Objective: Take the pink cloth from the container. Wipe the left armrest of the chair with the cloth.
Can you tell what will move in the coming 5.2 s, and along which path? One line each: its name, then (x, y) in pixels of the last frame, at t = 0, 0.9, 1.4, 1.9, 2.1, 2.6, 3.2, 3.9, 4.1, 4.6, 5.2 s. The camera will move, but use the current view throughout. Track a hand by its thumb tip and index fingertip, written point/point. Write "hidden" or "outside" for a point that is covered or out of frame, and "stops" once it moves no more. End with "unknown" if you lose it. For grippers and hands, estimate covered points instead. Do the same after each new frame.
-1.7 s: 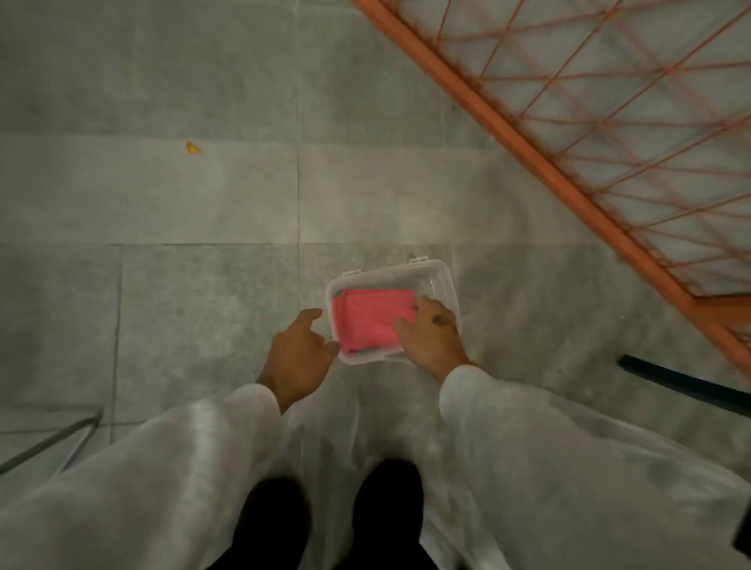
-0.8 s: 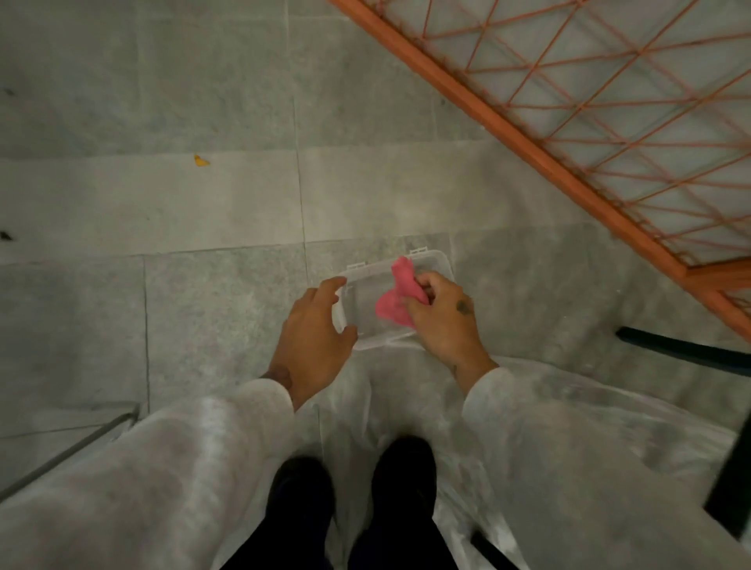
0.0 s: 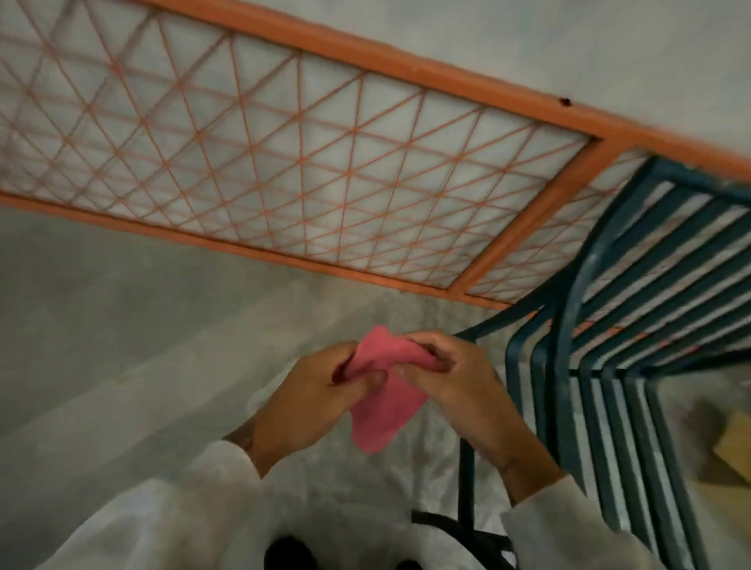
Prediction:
pink cloth: (385, 385) (714, 516) (679, 496) (588, 558) outside (583, 490) (579, 415) (580, 388) (578, 425) (571, 342) (562, 340)
left hand: (381, 376)/(387, 363) (713, 454)/(712, 478) (560, 457)/(559, 458) (540, 487)/(557, 514) (554, 507)/(562, 538) (546, 484)/(554, 504) (557, 394)/(564, 407) (548, 390)/(559, 403) (546, 392)/(560, 402) (543, 393)/(558, 402) (540, 401)/(556, 413)
right hand: (395, 367)/(389, 342) (691, 504)/(688, 463) (657, 466)/(653, 442) outside/(586, 528) outside (591, 499)/(578, 467) (585, 423)/(573, 399) (587, 390)/(573, 372) (586, 436)/(573, 412) (587, 353)/(560, 347) (580, 358)/(559, 335)

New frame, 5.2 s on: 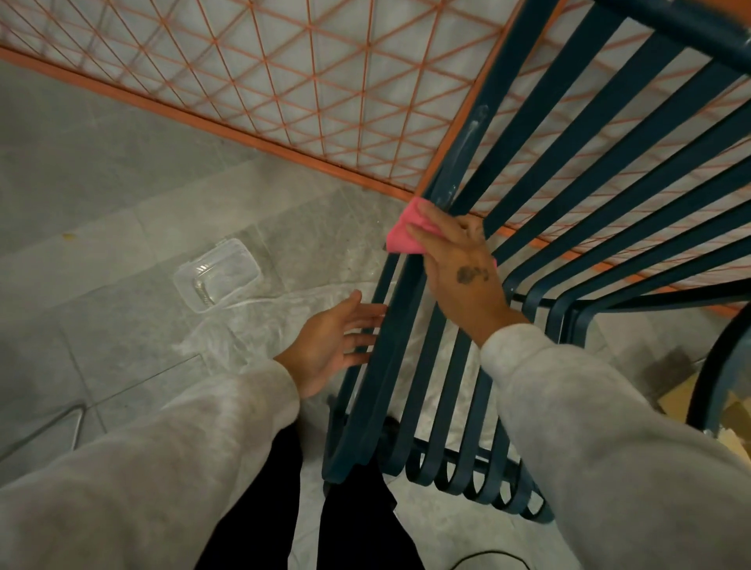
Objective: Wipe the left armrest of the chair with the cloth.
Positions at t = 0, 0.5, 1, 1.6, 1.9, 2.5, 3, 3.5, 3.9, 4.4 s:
pink cloth: (410, 230) (424, 232) (424, 233) (482, 81) (429, 211) (413, 237) (416, 221) (480, 73) outside (405, 240)
left hand: (359, 292)/(386, 311) (395, 274)/(413, 260) (413, 258)/(417, 239) (415, 258)/(418, 241) (414, 261)/(417, 241) (414, 259)/(416, 245) (415, 260)/(409, 234) (463, 114)/(474, 63) (492, 39)/outside (459, 104)/(505, 61)
right hand: (436, 257)/(412, 224) (445, 253)/(434, 219) (445, 263)/(431, 224) (517, 115)/(487, 72) (458, 232)/(427, 209) (439, 261)/(405, 236) (427, 220)/(417, 212) (527, 99)/(491, 57) (569, 14)/outside (416, 263)/(409, 230)

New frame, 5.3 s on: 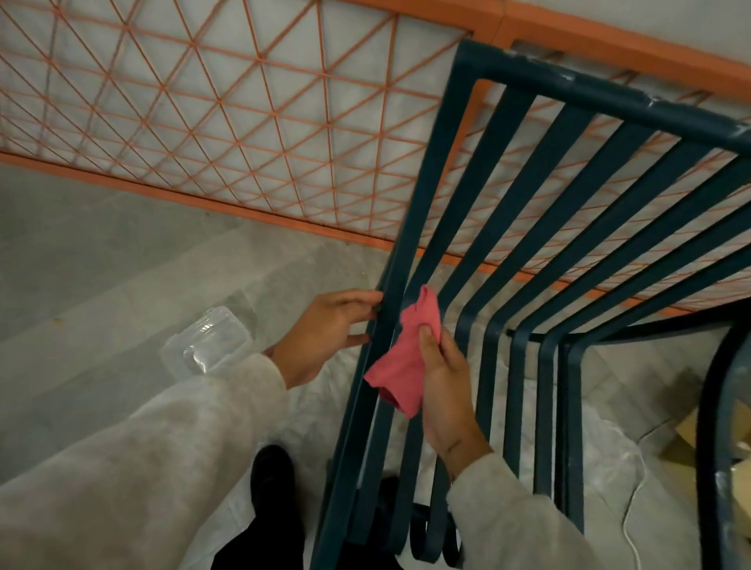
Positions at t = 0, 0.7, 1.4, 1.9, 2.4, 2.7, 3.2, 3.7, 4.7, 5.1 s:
pink cloth: (407, 354) (380, 377) (392, 357) (359, 401) (361, 387) (331, 554) (331, 519) outside outside (359, 519)
left hand: (372, 305)/(389, 297) (357, 354)/(373, 334) (342, 394)/(366, 372) (325, 466)/(349, 436) (300, 541)/(332, 514) outside/(323, 538) outside/(313, 547) outside/(322, 556) (314, 539)/(330, 540) (344, 492)/(344, 473)
right hand: (422, 326)/(416, 312) (376, 345)/(381, 332) (391, 339)/(404, 317) (376, 434)/(363, 394) (380, 413)/(369, 379) outside/(325, 551) (341, 532)/(331, 498) outside outside (359, 484)/(366, 470)

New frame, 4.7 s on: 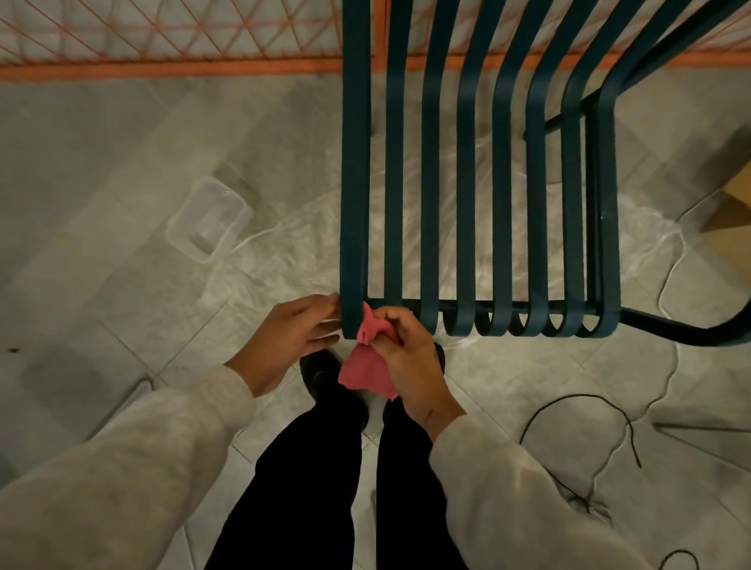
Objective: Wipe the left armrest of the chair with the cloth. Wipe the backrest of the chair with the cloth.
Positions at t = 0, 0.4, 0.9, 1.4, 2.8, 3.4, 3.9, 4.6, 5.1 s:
pink cloth: (370, 356) (373, 263) (372, 261) (347, 210) outside outside outside outside outside
left hand: (335, 297)/(354, 302) (348, 234)/(348, 226) (355, 234)/(349, 226) (354, 233)/(350, 213) outside outside outside outside outside
right hand: (369, 332)/(365, 324) (364, 226)/(371, 222) (361, 227)/(370, 223) (349, 210)/(341, 193) outside outside outside outside outside

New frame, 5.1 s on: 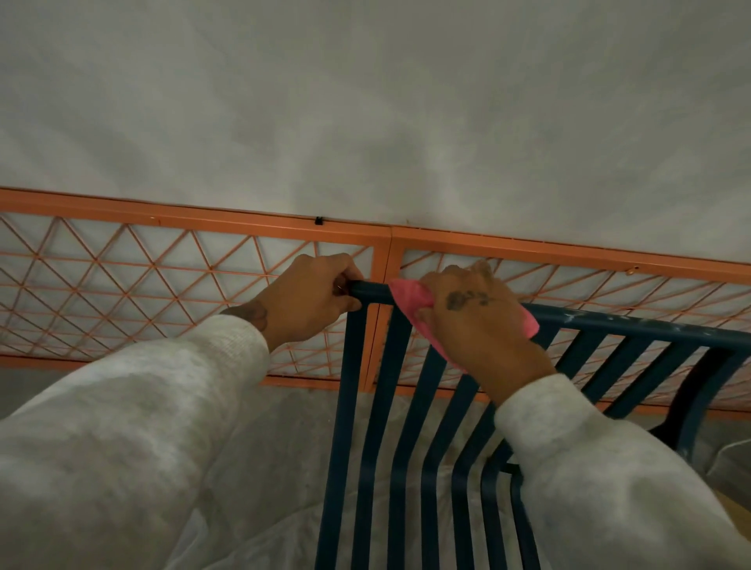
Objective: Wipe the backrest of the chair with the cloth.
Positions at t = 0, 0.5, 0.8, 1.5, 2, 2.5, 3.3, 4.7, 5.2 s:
pink cloth: (419, 310) (425, 320) (535, 323) (487, 332) (501, 338) (552, 338) (610, 344) (624, 357) (645, 353)
left hand: (356, 302)/(362, 281) (364, 303)/(367, 280) (418, 298)/(425, 293) (419, 295)/(422, 284) (419, 298)/(419, 284) (456, 306)/(457, 288) (514, 315)/(511, 294) (610, 326)/(612, 318) (607, 328)/(605, 307)
right hand: (432, 307)/(431, 288) (436, 298)/(426, 267) (547, 291)/(541, 272) (494, 316)/(483, 299) (495, 309)/(493, 298) (564, 311)/(560, 275) (624, 333)/(614, 299) (627, 339)/(618, 311) (660, 335)/(643, 312)

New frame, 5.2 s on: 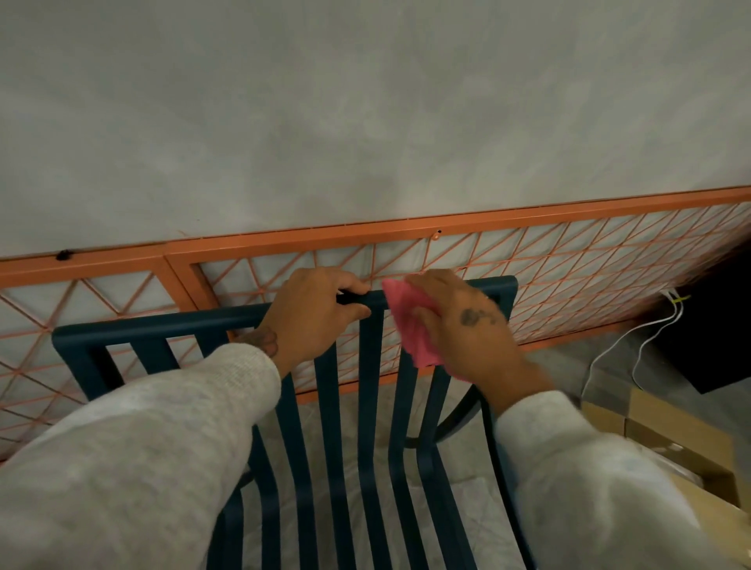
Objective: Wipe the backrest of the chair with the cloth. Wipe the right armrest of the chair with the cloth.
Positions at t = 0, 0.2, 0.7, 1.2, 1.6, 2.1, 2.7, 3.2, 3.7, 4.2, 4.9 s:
pink cloth: (411, 322) (397, 340) (386, 337) (419, 322) (464, 325) (391, 341) (259, 352) (315, 346) (312, 360) (500, 421) (509, 404)
left hand: (370, 307)/(369, 284) (370, 310)/(373, 288) (370, 309)/(374, 289) (369, 308)/(369, 284) (367, 308)/(367, 283) (350, 318)/(356, 290) (238, 329)/(235, 313) (238, 330)/(236, 307) (238, 331)/(238, 305) (386, 398)/(392, 370) (476, 387)/(478, 360)
right hand: (417, 302)/(405, 281) (392, 318)/(385, 291) (377, 306)/(370, 281) (423, 307)/(414, 279) (466, 305)/(458, 271) (380, 326)/(377, 289) (248, 341)/(246, 315) (316, 316)/(306, 293) (332, 349)/(325, 307) (523, 398)/(547, 383) (507, 385)/(500, 370)

